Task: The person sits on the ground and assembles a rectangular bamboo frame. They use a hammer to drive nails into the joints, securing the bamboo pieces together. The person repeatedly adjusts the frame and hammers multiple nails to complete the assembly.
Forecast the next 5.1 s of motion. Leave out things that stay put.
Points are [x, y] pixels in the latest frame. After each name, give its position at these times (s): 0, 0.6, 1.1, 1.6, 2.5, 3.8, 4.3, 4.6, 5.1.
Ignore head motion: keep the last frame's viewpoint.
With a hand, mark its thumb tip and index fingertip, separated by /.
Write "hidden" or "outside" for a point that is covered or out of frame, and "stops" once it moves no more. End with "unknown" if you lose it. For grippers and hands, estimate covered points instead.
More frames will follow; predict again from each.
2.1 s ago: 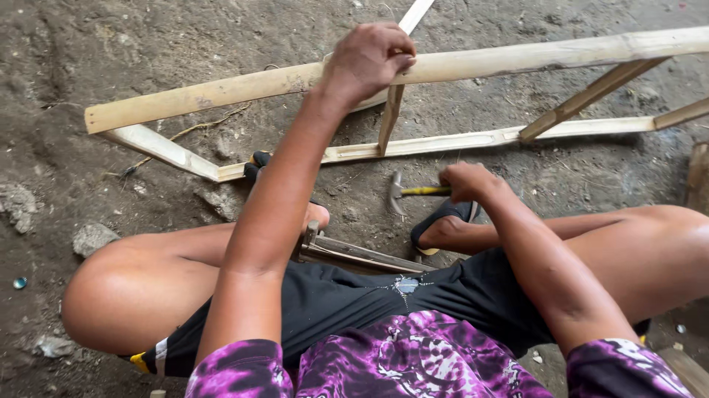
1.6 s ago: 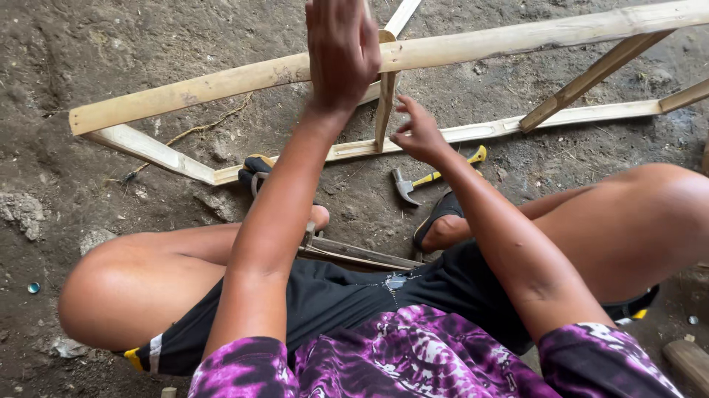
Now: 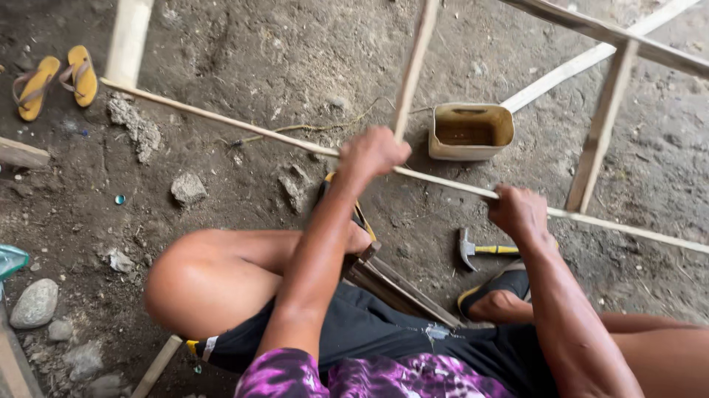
bamboo frame: [415, 77] [377, 142] [412, 132] [485, 149] [481, 163] [398, 135] [465, 136] [492, 150] [477, 168]
small metal nail: hidden hidden hidden hidden hidden hidden hidden [557, 114] [531, 108]
right hand: [487, 199]/[495, 195] [449, 176]/[453, 136] [422, 145]/[427, 113] [525, 169]/[543, 131] [528, 203]/[512, 197] [428, 148]/[436, 141] [439, 170]/[443, 161] [563, 128]/[556, 117] [530, 134]/[533, 139]

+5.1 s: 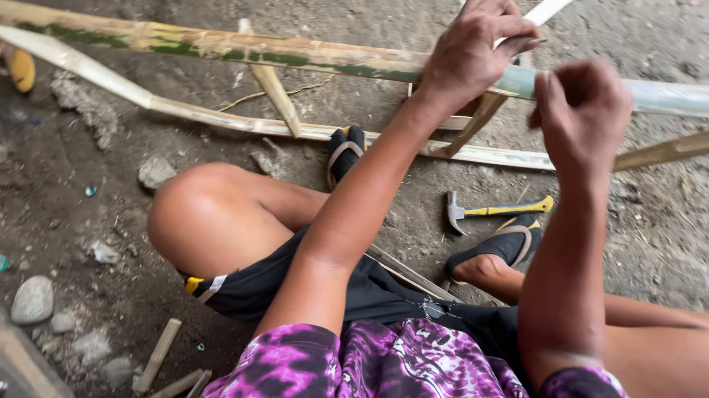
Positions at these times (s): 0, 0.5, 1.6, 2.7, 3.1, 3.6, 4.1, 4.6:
claw hammer with yellow and black handle: [492, 210] [493, 205] [570, 189] [580, 141] [651, 126] outside [596, 102] [548, 184]
small metal nail: [536, 41] hidden hidden hidden hidden hidden hidden [544, 65]
left hand: [538, 40]/[536, 29] [524, 11]/[516, 14] [527, 39]/[522, 40] [524, 60]/[521, 57] [524, 63]/[523, 61] [521, 68]/[518, 68] [516, 65]/[508, 73] [497, 106]/[487, 86]
right hand: [537, 71]/[540, 77] [482, 214]/[482, 206] [565, 177]/[555, 184] [571, 174]/[565, 185] [643, 159]/[616, 165] [688, 119]/[647, 140] [612, 139]/[601, 159] [550, 203]/[556, 227]

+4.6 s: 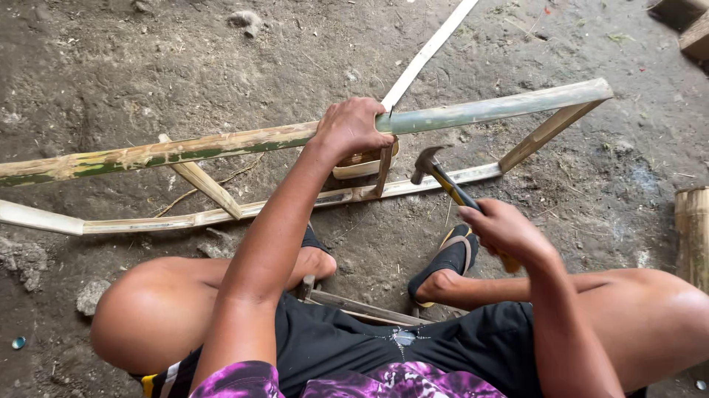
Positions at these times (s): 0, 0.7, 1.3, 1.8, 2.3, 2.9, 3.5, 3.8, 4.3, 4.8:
claw hammer with yellow and black handle: [455, 193] [403, 112] [402, 125] [403, 128] [408, 118] [472, 166] [477, 118] [535, 91] [569, 104] [445, 129]
left hand: [391, 144]/[379, 130] [398, 163]/[368, 144] [400, 162]/[372, 149] [402, 168]/[374, 147] [395, 159]/[373, 148] [393, 148]/[375, 135] [394, 149]/[373, 136] [392, 147]/[374, 135] [395, 148]/[370, 134] [397, 151]/[374, 129]
right hand: [463, 209]/[477, 227] [394, 150]/[396, 134] [393, 161]/[390, 146] [391, 167]/[391, 152] [390, 161]/[394, 146] [482, 207]/[478, 199] [473, 148]/[471, 164] [533, 146]/[517, 161] [515, 151]/[499, 164] [464, 158]/[480, 175]

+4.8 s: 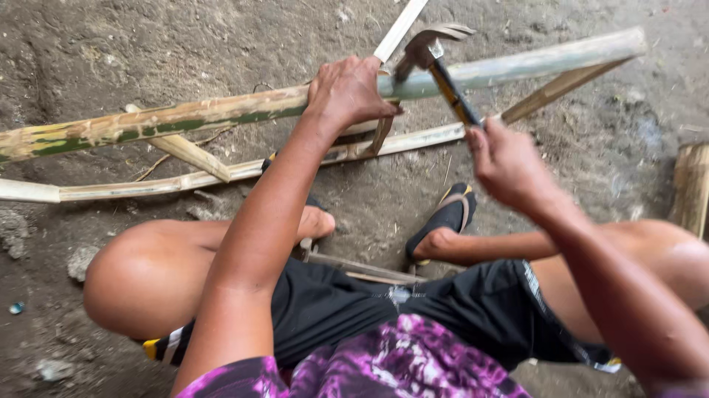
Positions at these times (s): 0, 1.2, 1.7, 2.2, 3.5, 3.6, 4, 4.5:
bamboo frame: [383, 127] [383, 106] stops
claw hammer with yellow and black handle: [451, 94] [444, 79] [451, 68] [452, 70] [465, 80] [465, 71] [499, 73] [466, 72]
left hand: [395, 118]/[370, 92] [353, 78]/[353, 88] [352, 71]/[356, 74] [361, 78]/[363, 76] [428, 123]/[426, 107] [417, 40]/[419, 39] [401, 41]/[400, 40] [401, 46]/[400, 45]
right hand: [471, 128]/[487, 147] [446, 109]/[450, 125] [448, 110]/[446, 125] [446, 109]/[443, 124] [456, 107]/[454, 124] [462, 115]/[464, 128] [496, 135]/[483, 127] [483, 120]/[476, 128]

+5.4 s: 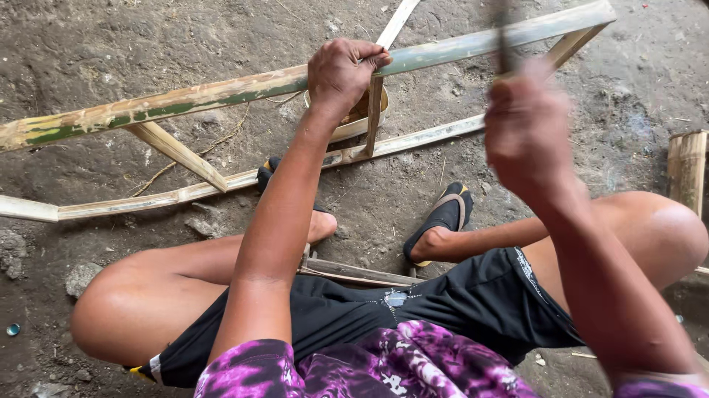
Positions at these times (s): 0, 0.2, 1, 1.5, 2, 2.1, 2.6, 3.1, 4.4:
bamboo frame: [374, 111] [374, 106] [375, 102] [375, 99] [376, 96] [372, 98] [371, 94] hidden [527, 110]
claw hammer with yellow and black handle: [504, 50] [456, 64] [645, 43] [611, 30] [438, 72] [446, 69] [431, 91] [392, 189] [397, 179]
left hand: [387, 59]/[384, 57] [384, 55]/[378, 40] [326, 64]/[330, 72] [328, 65]/[332, 73] [329, 59]/[333, 68] [330, 57]/[332, 63] [305, 61]/[308, 60] unknown
right hand: [493, 78]/[493, 93] [479, 102]/[476, 126] [604, 54]/[556, 79] [526, 57]/[502, 76] [465, 87]/[463, 111] [472, 87]/[464, 113] [434, 129]/[438, 137] [404, 197]/[409, 188] [395, 171]/[396, 139]

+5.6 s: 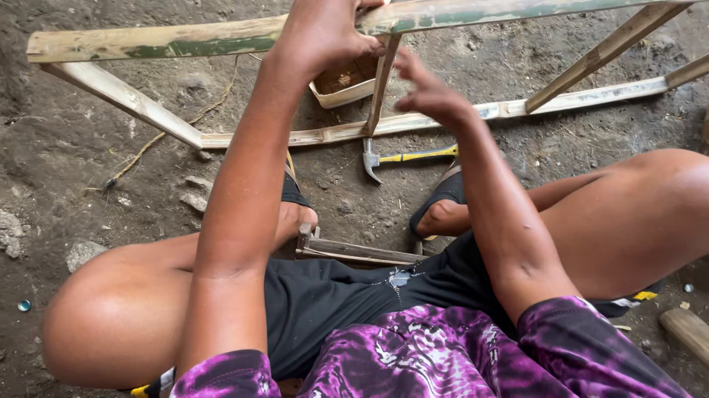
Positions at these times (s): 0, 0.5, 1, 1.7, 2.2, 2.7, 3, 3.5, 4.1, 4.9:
bamboo frame: [554, 66] [541, 65] [545, 53] [525, 3] [533, 37] [552, 66] [544, 65] [554, 70] [563, 73] [561, 69]
claw hammer with yellow and black handle: [410, 157] [410, 157] [410, 157] [410, 157] [410, 157] [410, 157] [405, 166] [415, 154] [458, 56] [461, 36]
small metal nail: hidden hidden hidden hidden hidden hidden [374, 5] [380, 15] [387, 26] hidden
left hand: [389, 55]/[379, 0] [395, 64]/[388, 19] [365, 101]/[356, 105] [344, 85]/[338, 90] [341, 77]/[339, 73] [382, 18]/[387, 9] [379, 8]/outside [389, 18]/[390, 21] [390, 37]/[391, 32] [391, 37]/[392, 40]
right hand: [400, 103]/[396, 43] [375, 74]/[368, 57] [377, 79]/[380, 50] [383, 103]/[382, 94] [378, 92]/[377, 76] [378, 129]/[384, 98] [411, 167]/[407, 149] [437, 169]/[437, 158] [485, 108]/[483, 118] [483, 81]/[496, 105]

